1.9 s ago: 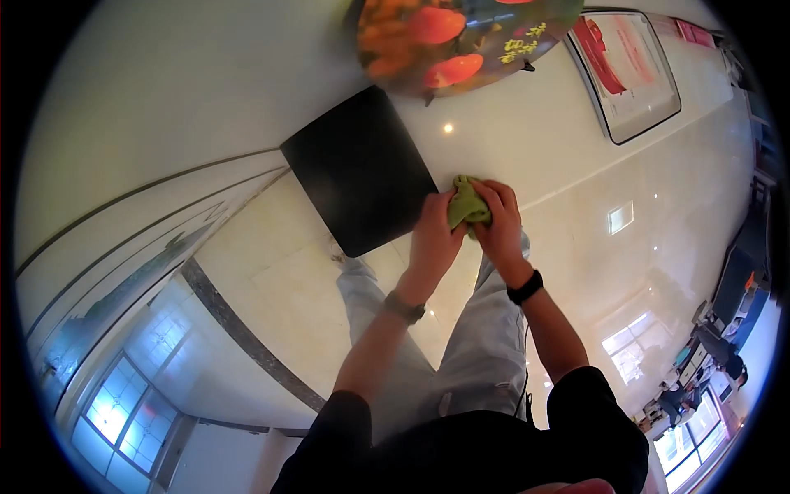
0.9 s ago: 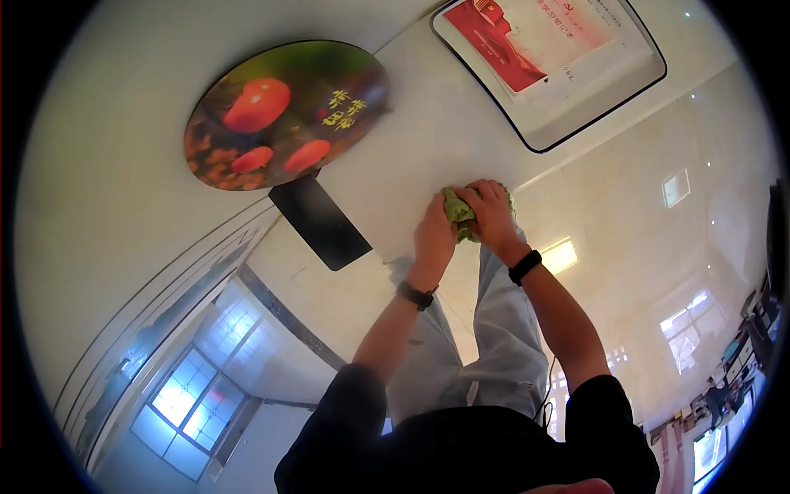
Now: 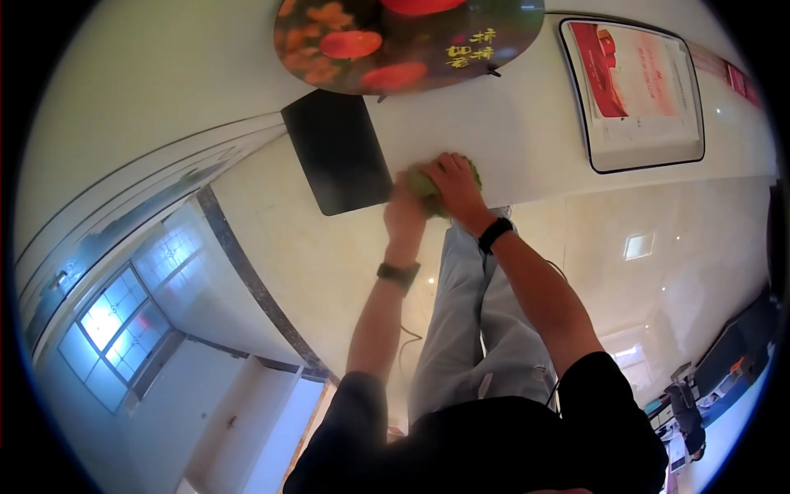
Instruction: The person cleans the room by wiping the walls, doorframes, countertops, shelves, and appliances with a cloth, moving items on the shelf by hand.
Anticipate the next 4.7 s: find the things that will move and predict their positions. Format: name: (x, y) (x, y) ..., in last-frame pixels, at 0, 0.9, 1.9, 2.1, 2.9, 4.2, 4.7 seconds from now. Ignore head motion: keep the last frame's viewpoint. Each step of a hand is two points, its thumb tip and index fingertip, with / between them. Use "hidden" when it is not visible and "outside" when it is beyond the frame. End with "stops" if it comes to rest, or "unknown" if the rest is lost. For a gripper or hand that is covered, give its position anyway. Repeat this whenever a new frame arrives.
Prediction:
green cleaning cloth: (427, 184) (524, 243) hidden hidden hidden hidden (748, 148)
left hand: (423, 194)/(411, 178) (509, 235)/(511, 218) unknown
right hand: (434, 189)/(422, 168) (524, 241)/(526, 230) unknown

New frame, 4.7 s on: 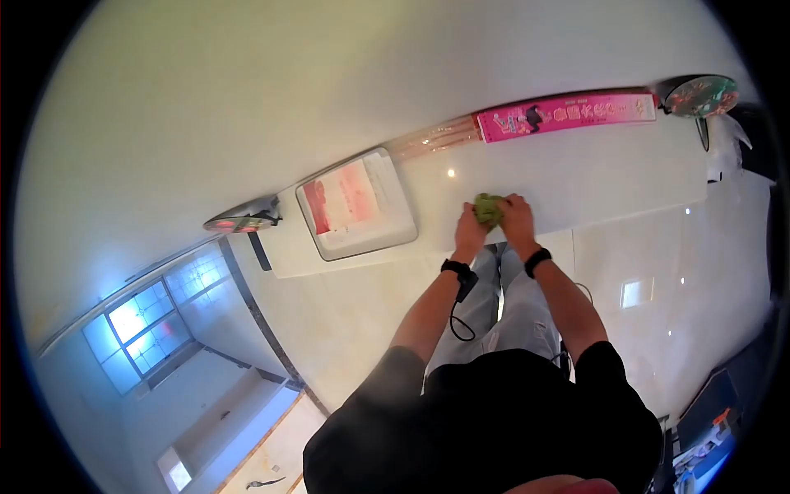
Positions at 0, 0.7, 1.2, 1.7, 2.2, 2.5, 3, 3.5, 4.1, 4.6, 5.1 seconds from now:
green cleaning cloth: (488, 210) (496, 188) (455, 209) (442, 187) (463, 232) (474, 204) (575, 174) (534, 223) (548, 174) (559, 218) (600, 185)
left hand: (493, 220)/(476, 209) (486, 190)/(480, 176) (443, 211)/(440, 204) (429, 184)/(428, 180) (459, 234)/(449, 224) (467, 207)/(459, 197) (562, 169)/(558, 162) (531, 228)/(520, 219) (542, 177)/(531, 168) (558, 225)/(547, 214) (597, 189)/(587, 178)
right hand: (503, 213)/(496, 203) (507, 194)/(505, 180) (467, 214)/(460, 201) (454, 186)/(447, 173) (473, 230)/(465, 220) (486, 201)/(478, 191) (583, 175)/(581, 161) (544, 217)/(544, 213) (559, 171)/(555, 160) (572, 218)/(567, 205) (611, 182)/(607, 172)

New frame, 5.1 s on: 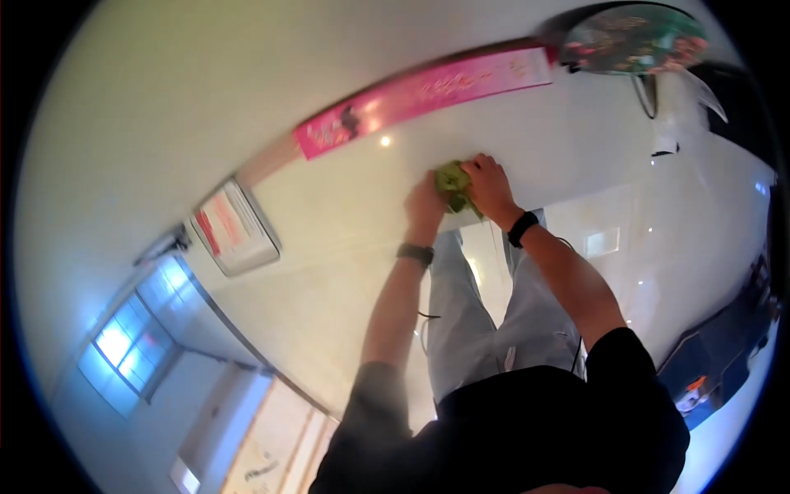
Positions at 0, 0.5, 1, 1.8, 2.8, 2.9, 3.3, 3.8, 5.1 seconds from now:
green cleaning cloth: (453, 185) (723, 223) hidden hidden hidden hidden hidden hidden (521, 72)
left hand: (451, 191)/(436, 178) (696, 246)/(706, 200) unknown
right hand: (469, 180)/(462, 167) (732, 247)/(752, 209) unknown

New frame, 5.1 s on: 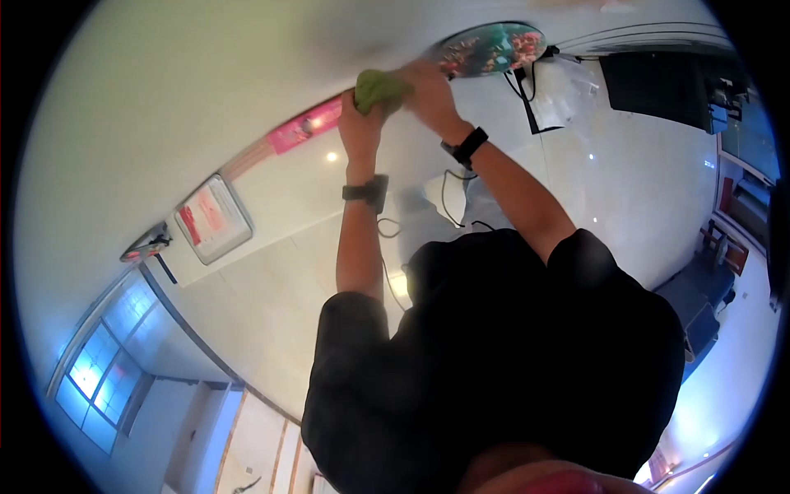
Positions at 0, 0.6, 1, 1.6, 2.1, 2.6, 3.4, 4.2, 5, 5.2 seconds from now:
green cleaning cloth: (380, 90) (497, 130) (467, 110) (507, 144) (561, 171) (682, 171) (727, 142) (723, 122) (733, 113) (732, 115)
left hand: (379, 98)/(362, 95) (498, 142)/(483, 125) (460, 117)/(448, 105) (506, 156)/(496, 142) (561, 177)/(554, 163) (677, 176)/(675, 158) (723, 143)/(724, 128) (722, 125)/(722, 117) (732, 114)/(731, 109) (732, 116)/(731, 113)
right hand: (405, 92)/(392, 75) (503, 140)/(504, 125) (475, 112)/(470, 99) (518, 151)/(514, 140) (564, 187)/(568, 170) (691, 184)/(685, 159) (729, 153)/(732, 145) (725, 129)/(725, 122) (734, 116)/(733, 111) (732, 117)/(731, 113)

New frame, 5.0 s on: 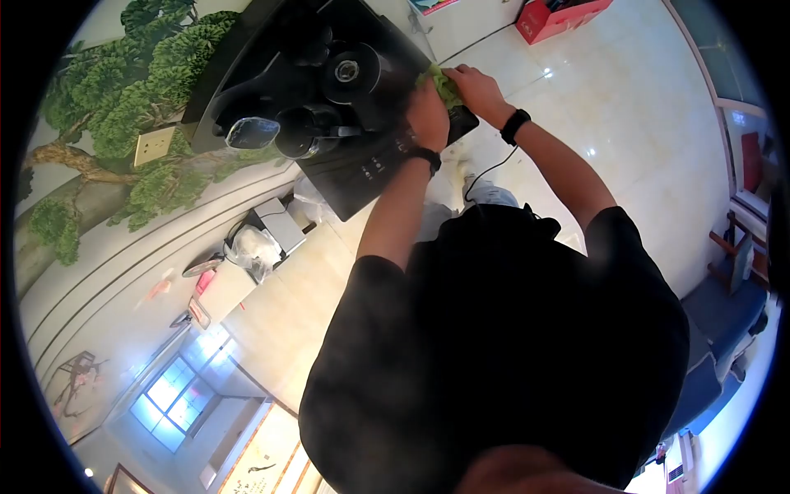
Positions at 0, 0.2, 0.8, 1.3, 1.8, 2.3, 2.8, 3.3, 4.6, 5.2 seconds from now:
green cleaning cloth: (443, 86) (441, 95) (382, 175) (404, 164) (331, 191) (334, 195) (254, 203) (179, 124) (183, 126) outside
left hand: (434, 93)/(432, 82) (435, 101)/(433, 92) (390, 180)/(376, 178) (405, 176)/(394, 166) (323, 194)/(316, 185) (337, 204)/(329, 195) (256, 218)/(237, 196) (186, 133)/(163, 115) (188, 136)/(174, 117) outside
right hand: (458, 85)/(446, 75) (460, 92)/(449, 83) (396, 167)/(385, 163) (418, 165)/(408, 156) (343, 183)/(334, 176) (343, 195)/(333, 186) (275, 214)/(258, 191) (206, 127)/(186, 111) (205, 119)/(193, 115) outside

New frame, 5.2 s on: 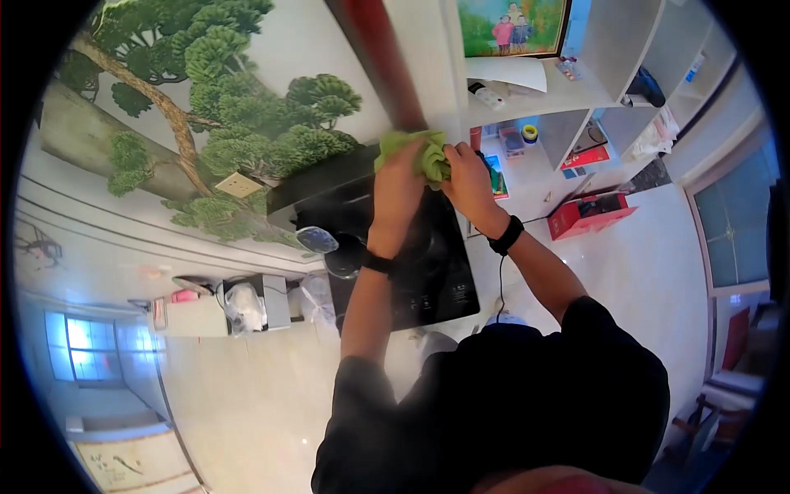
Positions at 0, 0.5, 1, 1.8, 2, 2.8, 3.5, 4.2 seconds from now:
green cleaning cloth: (422, 156) (471, 248) (577, 203) (634, 87) (641, 77) (661, 39) (672, 9) outside
left hand: (416, 168)/(422, 138) (470, 273)/(465, 235) (575, 222)/(576, 185) (629, 103)/(633, 75) (636, 90)/(643, 67) (650, 46)/(662, 27) (663, 19)/outside (630, 3)/outside
right hand: (445, 180)/(445, 152) (487, 264)/(483, 239) (586, 218)/(584, 191) (636, 105)/(642, 82) (640, 95)/(647, 74) (666, 55)/(664, 34) (677, 26)/(680, 8) (650, 14)/outside

